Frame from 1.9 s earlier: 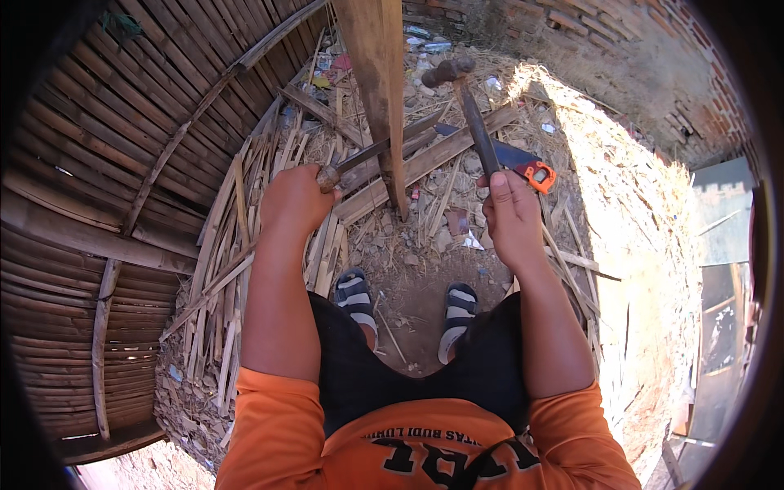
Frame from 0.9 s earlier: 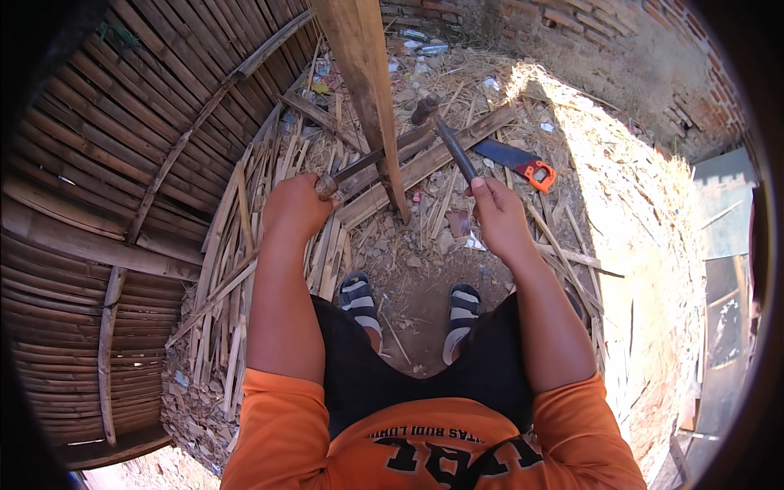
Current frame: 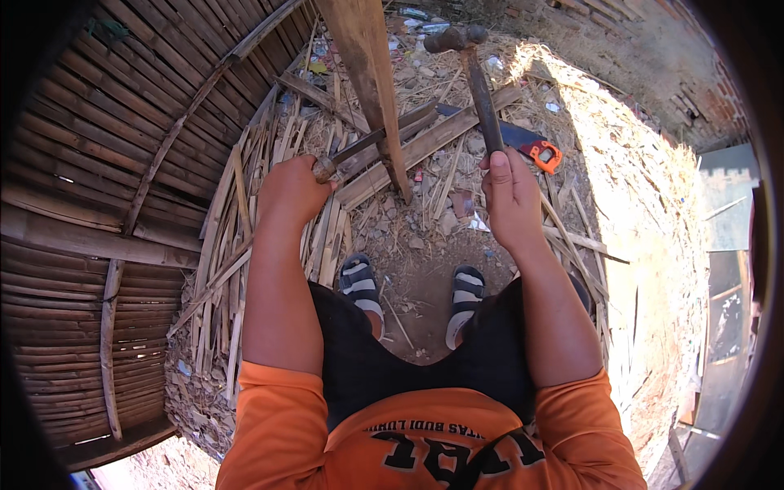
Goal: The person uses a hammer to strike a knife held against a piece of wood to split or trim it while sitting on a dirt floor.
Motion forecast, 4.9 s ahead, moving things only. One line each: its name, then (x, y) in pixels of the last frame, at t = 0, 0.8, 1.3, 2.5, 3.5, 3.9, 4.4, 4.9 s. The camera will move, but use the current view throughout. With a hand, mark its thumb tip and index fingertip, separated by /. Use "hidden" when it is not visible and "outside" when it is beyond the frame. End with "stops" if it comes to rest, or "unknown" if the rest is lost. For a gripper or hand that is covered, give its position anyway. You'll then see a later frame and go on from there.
metal hammer: (479, 91) (479, 100) (438, 137) (449, 129) (448, 138) (443, 143) (433, 149) (476, 107)
long knife with wooden handle: (360, 146) (362, 150) (365, 153) (369, 152) (373, 154) (369, 159) stops
left hand: (332, 188)/(311, 176) (333, 191)/(313, 178) (340, 189)/(321, 178) (340, 189)/(321, 174) (343, 193)/(326, 181) stops
right hand: (485, 158)/(479, 176) (480, 163)/(480, 180) (465, 174)/(474, 187) (475, 167)/(475, 184) (471, 173)/(476, 187) (470, 173)/(472, 188) (453, 184)/(466, 201) (486, 158)/(479, 178)

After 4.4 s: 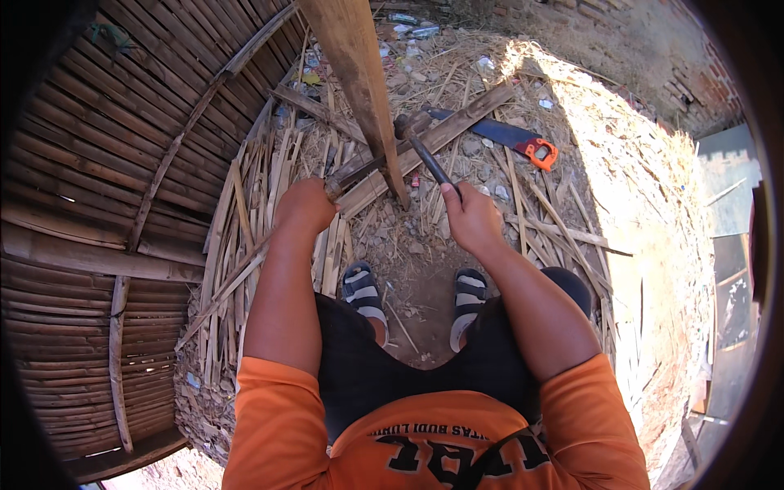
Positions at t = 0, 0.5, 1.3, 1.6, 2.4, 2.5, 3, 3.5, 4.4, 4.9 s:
metal hammer: (424, 152) (464, 107) (459, 110) (436, 146) (433, 147) (452, 120) (455, 133) (436, 166) (439, 143) (466, 94)
long wooden plank: (363, 80) (362, 83) (367, 84) (363, 80) (365, 81) (368, 87) (367, 88) (368, 83) (380, 85) (371, 79)
left hand: (335, 206)/(317, 194) (335, 207)/(318, 193) (340, 209)/(325, 193) (341, 210)/(324, 197) (338, 210)/(328, 199) (339, 211)/(329, 200) (335, 212)/(329, 202) (343, 213)/(331, 201) (349, 204)/(334, 195) (346, 196)/(328, 188)
right hand: (446, 186)/(460, 201) (476, 158)/(471, 178) (467, 162)/(467, 179) (456, 180)/(465, 197) (453, 180)/(462, 195) (459, 171)/(465, 189) (455, 180)/(463, 194) (451, 190)/(459, 205) (455, 174)/(462, 189) (470, 132)/(470, 159)

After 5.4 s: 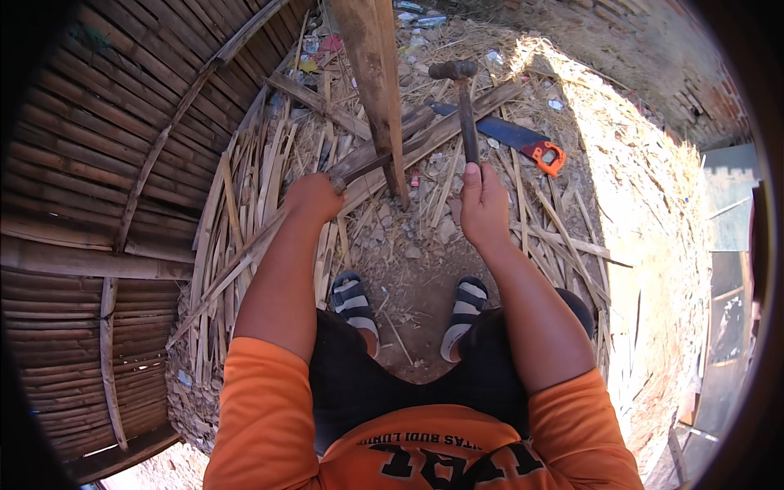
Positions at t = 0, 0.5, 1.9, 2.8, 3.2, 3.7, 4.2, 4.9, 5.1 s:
metal hammer: (467, 114) (438, 156) (453, 120) (476, 133) (458, 146) (439, 174) (440, 148) (446, 172) (470, 131)
long knife with wooden handle: (364, 169) (368, 169) (359, 178) (361, 177) (364, 180) stops
left hand: (343, 199)/(324, 191) (348, 197)/(330, 189) (331, 205)/(319, 198) (329, 203)/(325, 197) (331, 206)/(325, 200) (332, 205)/(329, 198) (332, 208)/(326, 202) stops
right hand: (460, 166)/(464, 183) (452, 185)/(460, 203) (455, 166)/(457, 184) (464, 178)/(462, 195) (453, 188)/(454, 203) (449, 200)/(456, 212) (452, 185)/(456, 197) (454, 202)/(458, 216) (462, 180)/(461, 194)

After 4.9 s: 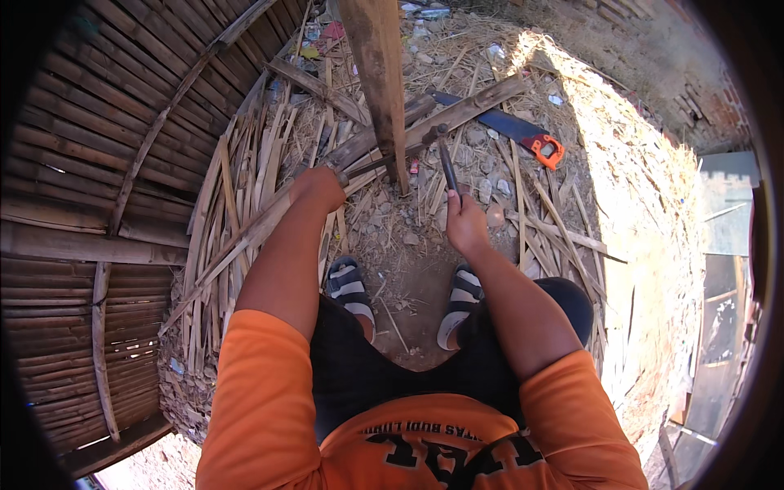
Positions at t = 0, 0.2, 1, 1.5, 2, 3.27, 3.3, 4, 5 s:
metal hammer: (446, 159) (472, 119) (473, 120) (417, 148) (409, 146) (426, 150) (422, 160) (418, 146) (408, 184)
long wooden plank: (381, 75) (379, 82) (378, 83) (379, 77) (394, 79) (398, 80) (399, 80) (397, 81) (391, 83)
left hand: (330, 192)/(327, 184) (330, 196)/(326, 189) (329, 197)/(325, 191) (331, 193)/(327, 186) (339, 192)/(334, 188) (345, 195)/(339, 193) (345, 195)/(339, 192) (346, 199)/(339, 196) (350, 201)/(341, 197)
right hand: (453, 189)/(457, 203) (463, 166)/(461, 181) (462, 168)/(460, 178) (435, 189)/(443, 197) (421, 191)/(429, 201) (422, 201)/(431, 205) (424, 203)/(433, 207) (423, 195)/(432, 201) (426, 210)/(439, 216)

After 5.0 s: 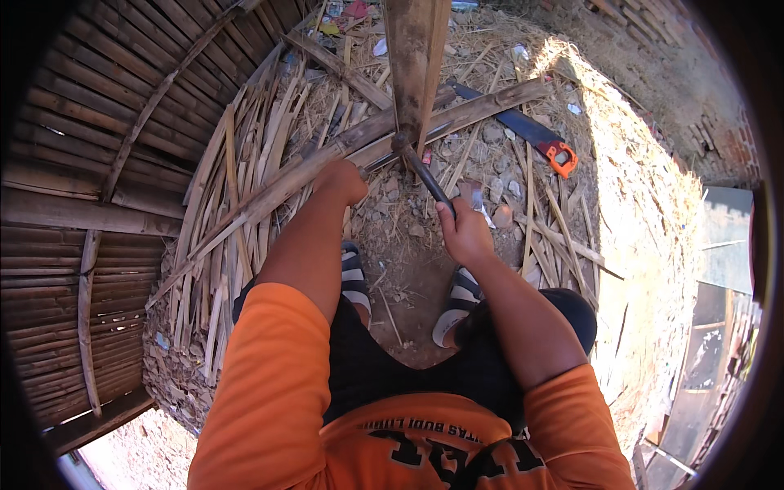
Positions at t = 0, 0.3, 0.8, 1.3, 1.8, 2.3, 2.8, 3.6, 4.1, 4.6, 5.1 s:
metal hammer: (424, 174) (517, 113) (492, 126) (462, 153) (467, 123) (482, 110) (458, 148) (453, 150) (457, 145) (470, 122) (467, 117)
long wooden plank: (415, 67) (415, 71) (412, 71) (416, 69) (409, 73) (409, 73) (410, 74) (410, 75) (416, 74) (396, 74) (397, 77)
right hand: (440, 203)/(452, 211) (497, 164)/(495, 169) (476, 170)/(478, 186) (470, 186)/(475, 198) (473, 163)/(475, 176) (474, 159)/(475, 172) (466, 178)/(474, 191) (466, 175)/(472, 190) (466, 173)/(471, 190) (474, 152)/(473, 173) (470, 152)/(466, 170)

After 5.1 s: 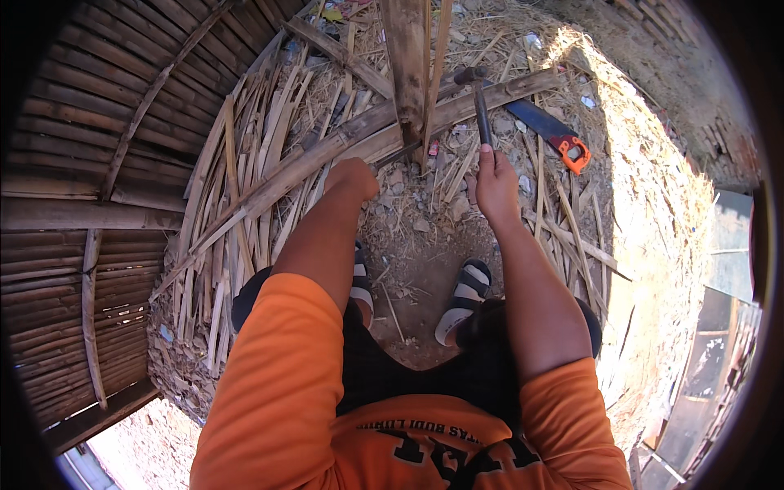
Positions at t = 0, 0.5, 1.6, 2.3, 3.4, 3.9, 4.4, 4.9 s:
metal hammer: (481, 110) (484, 113) (466, 140) (466, 139) (465, 140) (479, 127) (480, 132) (467, 138)
long wooden plank: (408, 65) (407, 66) (416, 66) (416, 73) (415, 80) (411, 84) stops
right hand: (484, 148)/(479, 166) (478, 154)/(477, 173) (475, 169)/(476, 185) (474, 172)/(475, 188) (473, 170)/(473, 189) (479, 162)/(475, 178) (480, 164)/(474, 184) (469, 171)/(469, 188)

